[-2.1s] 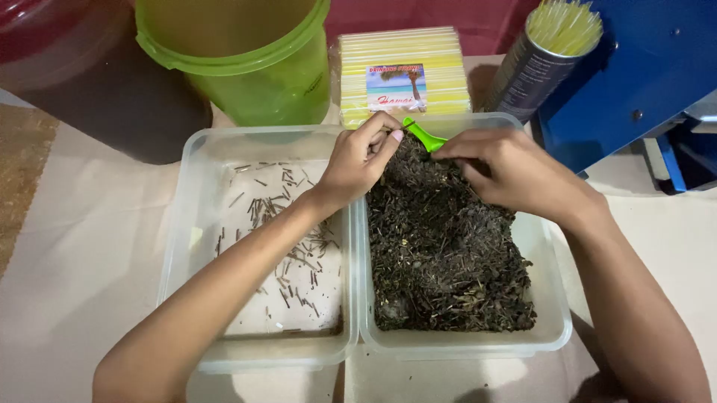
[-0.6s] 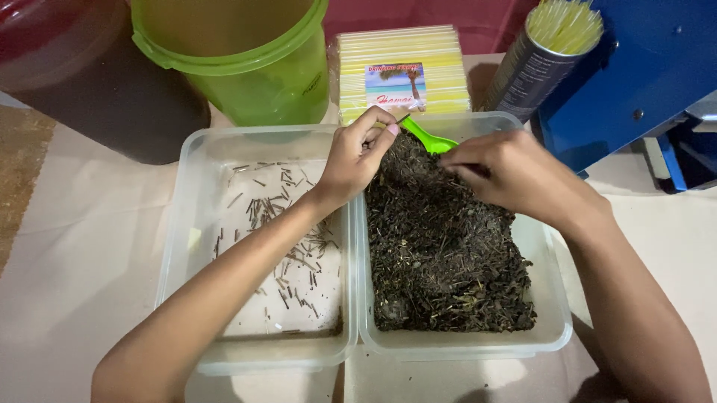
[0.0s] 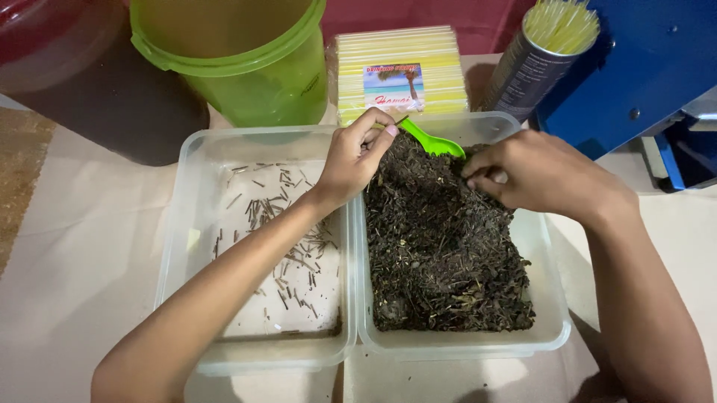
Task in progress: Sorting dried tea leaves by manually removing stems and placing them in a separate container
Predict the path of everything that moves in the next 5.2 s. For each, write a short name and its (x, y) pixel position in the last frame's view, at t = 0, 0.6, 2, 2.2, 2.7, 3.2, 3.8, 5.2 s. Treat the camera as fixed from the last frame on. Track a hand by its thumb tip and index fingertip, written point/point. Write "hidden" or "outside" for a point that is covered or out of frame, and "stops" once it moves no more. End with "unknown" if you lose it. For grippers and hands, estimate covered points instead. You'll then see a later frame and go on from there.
right hand: (495, 183)/(464, 179) (499, 193)/(465, 176) (463, 172)/(459, 170) (459, 171)/(459, 167) (461, 172)/(455, 161) (434, 184)/(411, 173) (422, 179)/(414, 177) (416, 150)/(418, 155)

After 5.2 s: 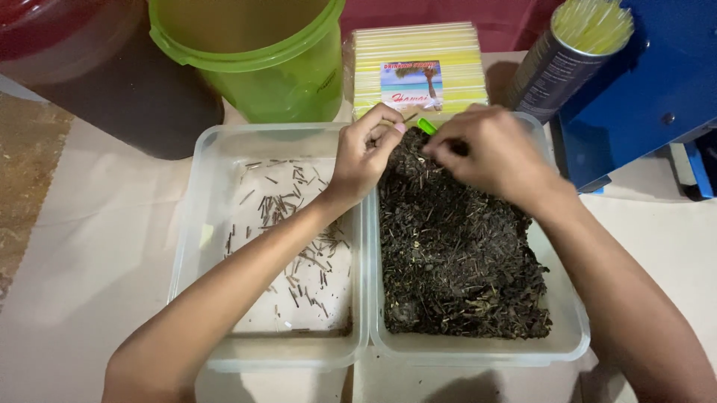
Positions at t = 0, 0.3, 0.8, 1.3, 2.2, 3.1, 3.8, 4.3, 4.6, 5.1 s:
small bunch of tea stems: (401, 122) (409, 142) (413, 146) (415, 146) (414, 126) (416, 153) (425, 161) (391, 167) (345, 170) hidden
thin brown tea stem: hidden hidden hidden (435, 165) (441, 153) (435, 161) (438, 163) (388, 171) (356, 176) hidden
left hand: (401, 128)/(408, 133) (418, 148)/(423, 147) (421, 147)/(425, 148) (421, 149)/(431, 147) (414, 134)/(417, 138) (429, 150)/(431, 155) (423, 167)/(428, 163) (391, 176)/(390, 168) (331, 181)/(338, 173) (310, 146)/(317, 150)
right hand: (435, 151)/(437, 155) (449, 145)/(442, 138) (456, 157)/(446, 147) (442, 174)/(434, 170) (438, 161)/(430, 153) (442, 171)/(434, 163) (445, 170)/(438, 166) (423, 185)/(416, 184) (367, 187)/(365, 182) (339, 183)/(338, 182)

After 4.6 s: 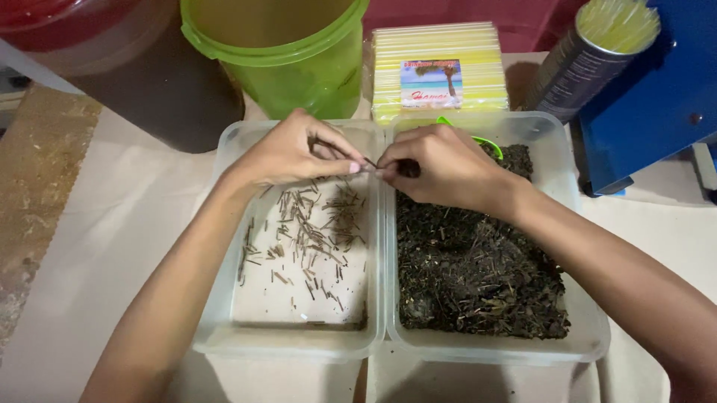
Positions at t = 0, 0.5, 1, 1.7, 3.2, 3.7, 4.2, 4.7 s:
green plastic scoop: (472, 139) (472, 139) (472, 139) (512, 125) (506, 124) (507, 120) (526, 152) (526, 170)
left hand: (352, 174)/(359, 166) (331, 140)/(338, 144) (417, 145)/(423, 123) (427, 147)/(443, 155) (433, 152)/(447, 154) (440, 137)/(460, 128) (449, 141)/(455, 151) (449, 150)/(448, 164)
right hand: (387, 180)/(385, 176) (359, 176)/(358, 175) (465, 122)/(472, 124) (506, 102)/(492, 96) (497, 104)/(487, 118) (494, 108)/(486, 119) (490, 164)/(517, 175) (524, 187)/(517, 175)

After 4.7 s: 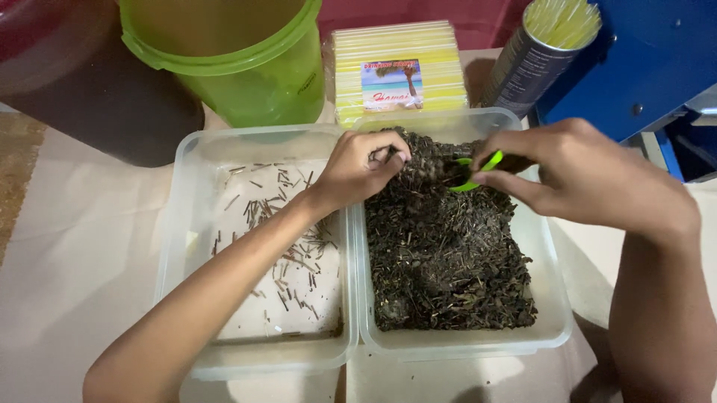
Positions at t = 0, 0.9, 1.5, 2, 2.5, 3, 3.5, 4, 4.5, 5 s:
green plastic scoop: (475, 175) (451, 204) (484, 241) (463, 228) (407, 196) (440, 151) (519, 148) (472, 130) (450, 122) (444, 120)
left hand: (406, 155)/(409, 167) (399, 144)/(406, 154) (392, 141)/(401, 148) (396, 138)/(405, 145) (379, 119)/(387, 130) (382, 123)/(393, 131) (398, 142)/(407, 149) (398, 143)/(406, 152) (395, 167)/(395, 165) (396, 197)/(393, 188)
right hand: (480, 187)/(474, 176) (460, 203)/(448, 200) (495, 252)/(475, 244) (477, 222)/(465, 225) (420, 200)/(413, 190) (442, 145)/(444, 145) (531, 133)/(516, 122) (475, 119)/(467, 114) (431, 156)/(431, 133) (432, 172)/(434, 147)

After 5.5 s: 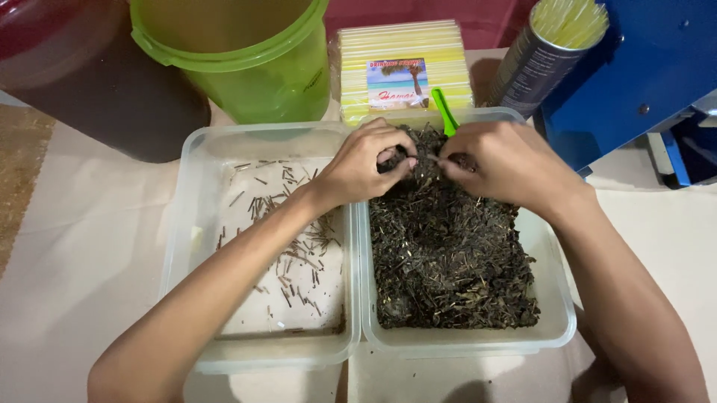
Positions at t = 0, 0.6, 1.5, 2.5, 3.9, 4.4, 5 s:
left hand: (412, 164)/(412, 161) (416, 155)/(420, 154) (411, 143)/(404, 156) (407, 138)/(399, 156) stops
right hand: (451, 167)/(448, 163) (439, 162)/(433, 159) (445, 204)/(429, 199) (446, 196)/(432, 189) (421, 251)/(427, 257) (421, 263)/(430, 268) (425, 185)/(440, 193)

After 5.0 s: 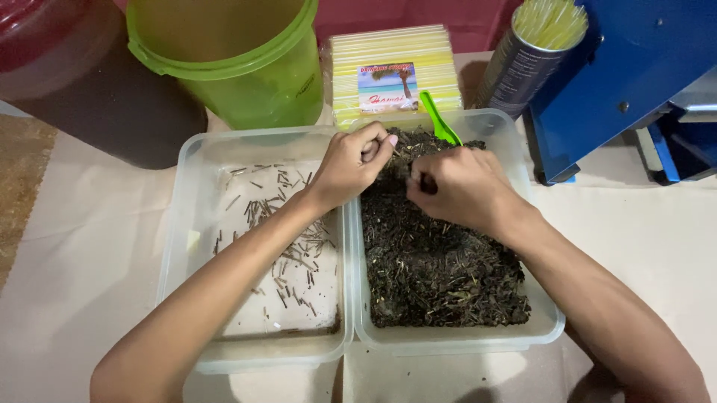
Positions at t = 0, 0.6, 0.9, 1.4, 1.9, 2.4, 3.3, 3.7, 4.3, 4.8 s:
left hand: (393, 140)/(384, 157) (396, 142)/(394, 154) (395, 147)/(397, 146) (393, 150)/(401, 144) (392, 142)/(398, 138) (390, 140)/(396, 138) (399, 141)/(395, 144) stops
right hand: (413, 185)/(428, 192) (416, 161)/(420, 159) (416, 156)/(428, 160) (436, 146)/(421, 135) (437, 144)/(412, 130) (415, 159)/(409, 146) (425, 170)/(407, 159) (424, 151)/(422, 146) (419, 149)/(417, 134) (421, 151)/(413, 139)

